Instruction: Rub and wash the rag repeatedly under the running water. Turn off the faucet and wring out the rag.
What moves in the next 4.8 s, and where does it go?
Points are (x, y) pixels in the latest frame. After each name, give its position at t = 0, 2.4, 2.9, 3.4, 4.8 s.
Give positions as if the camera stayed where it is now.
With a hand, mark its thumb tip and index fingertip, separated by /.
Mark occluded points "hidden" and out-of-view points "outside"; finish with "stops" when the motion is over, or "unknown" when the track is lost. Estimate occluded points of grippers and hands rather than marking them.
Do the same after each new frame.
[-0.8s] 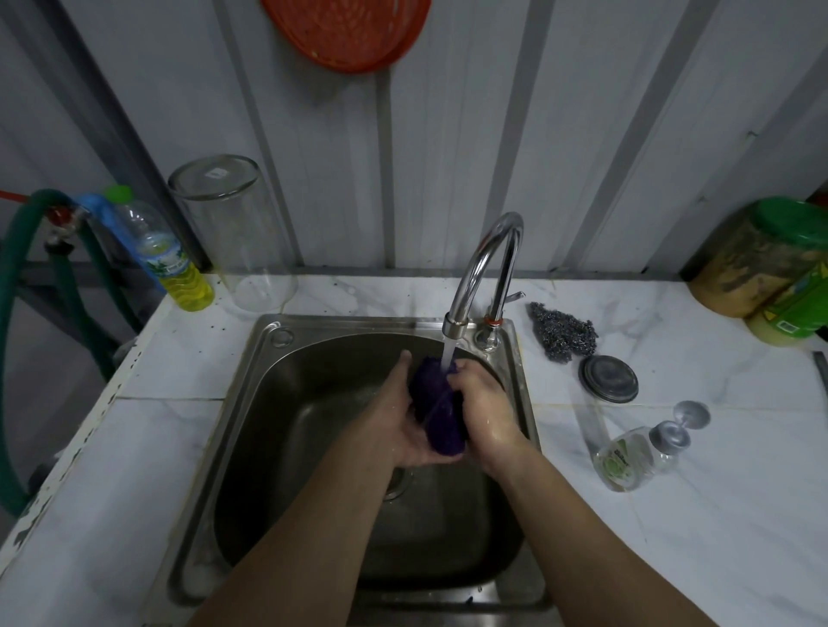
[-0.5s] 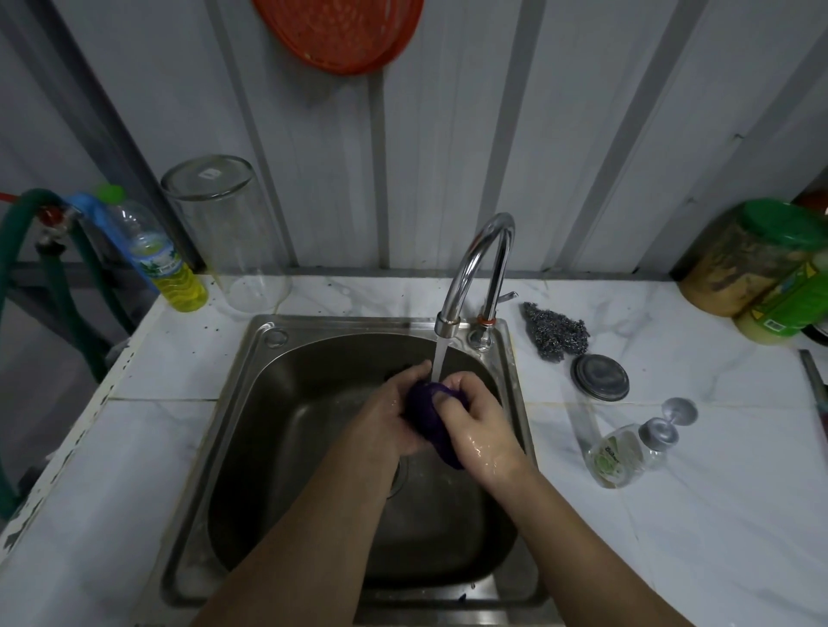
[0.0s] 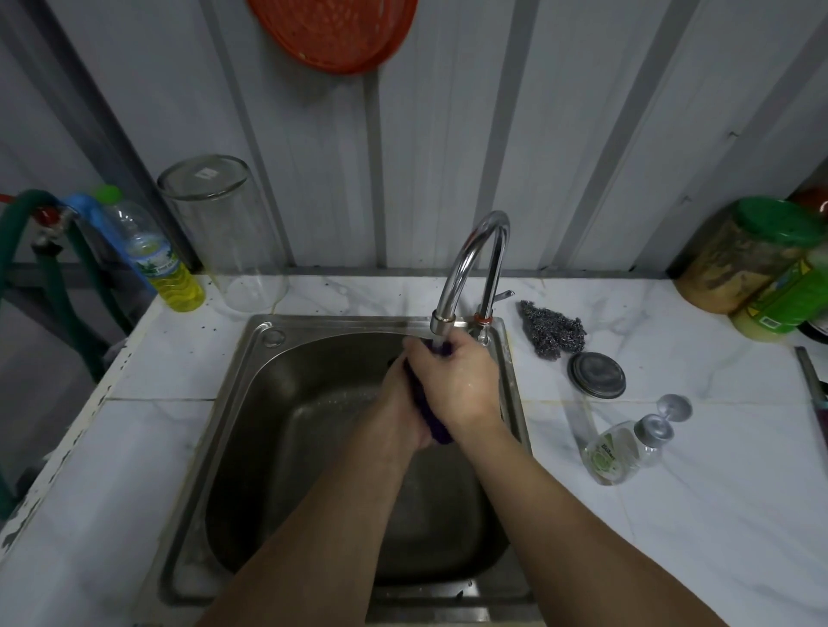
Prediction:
purple rag: (428, 403) (446, 386) (449, 387) (441, 396) (435, 397)
left hand: (430, 347)/(456, 363) (448, 356)/(459, 360) (450, 358)/(457, 362) (435, 365)/(457, 368) (450, 436)/(428, 414)
right hand: (410, 338)/(421, 355) (514, 292)/(513, 285) (520, 232)/(482, 280) (457, 358)/(422, 376) (416, 356)/(420, 370)

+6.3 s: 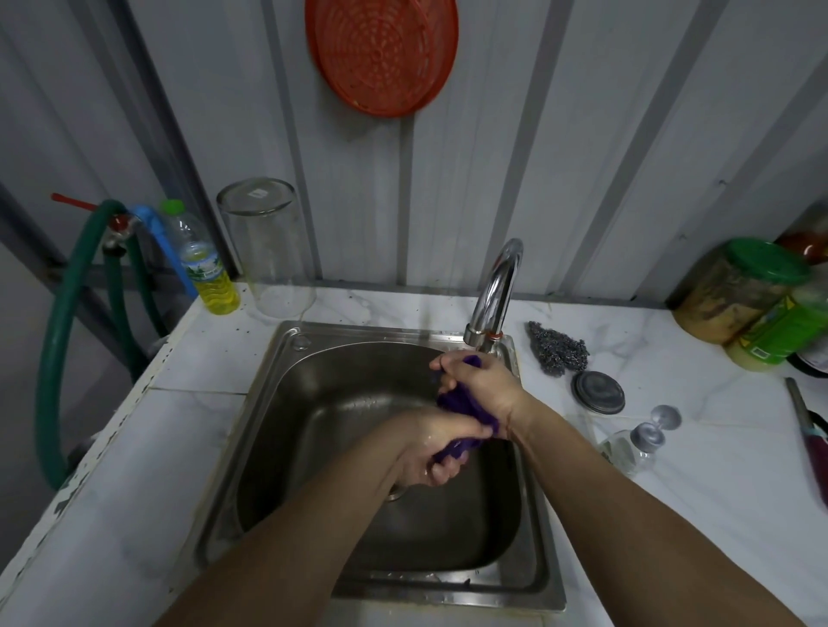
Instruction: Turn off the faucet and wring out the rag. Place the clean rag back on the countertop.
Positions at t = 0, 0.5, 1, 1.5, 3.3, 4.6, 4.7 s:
purple rag: (464, 410) (450, 411) (459, 388) (469, 405) (439, 422) (440, 337) (463, 341)
left hand: (483, 443)/(470, 448) (462, 433)/(455, 437) (473, 406)/(470, 420) (493, 405)/(484, 429) (467, 443)/(460, 451) (439, 213)/(456, 250) (431, 206)/(438, 259)
right hand: (441, 364)/(431, 369) (456, 368)/(446, 371) (467, 347)/(443, 359) (446, 348)/(451, 359) (435, 365)/(434, 396) (471, 324)/(456, 317) (502, 306)/(480, 305)

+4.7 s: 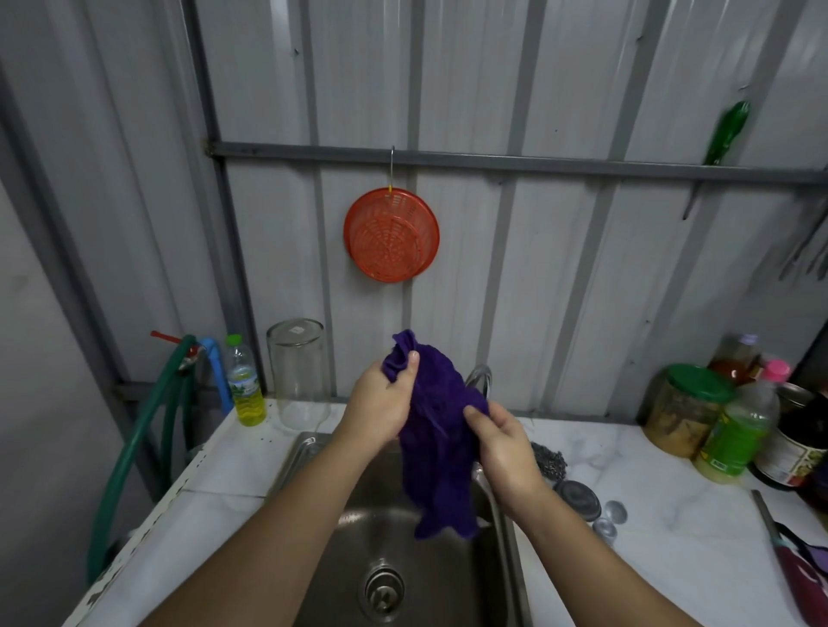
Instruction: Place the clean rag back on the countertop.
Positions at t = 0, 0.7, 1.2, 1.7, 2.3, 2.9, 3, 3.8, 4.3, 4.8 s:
purple rag: (436, 433) (458, 448) (447, 440) (449, 431) (444, 446) (417, 433) (420, 436) (461, 490) (536, 596) outside
left hand: (414, 347)/(420, 379) (450, 431)/(431, 379) (432, 415)/(428, 398) (393, 394)/(408, 379) (423, 427)/(429, 420) (418, 406)/(421, 394) (415, 405)/(421, 392) (450, 461)/(441, 435) (528, 574)/(528, 561) outside
right hand: (462, 410)/(448, 409) (476, 422)/(473, 371) (475, 399)/(469, 394) (493, 370)/(484, 376) (484, 385)/(478, 385) (445, 427)/(434, 401) (433, 440)/(449, 390) (463, 483)/(459, 468) (547, 588)/(551, 569) outside

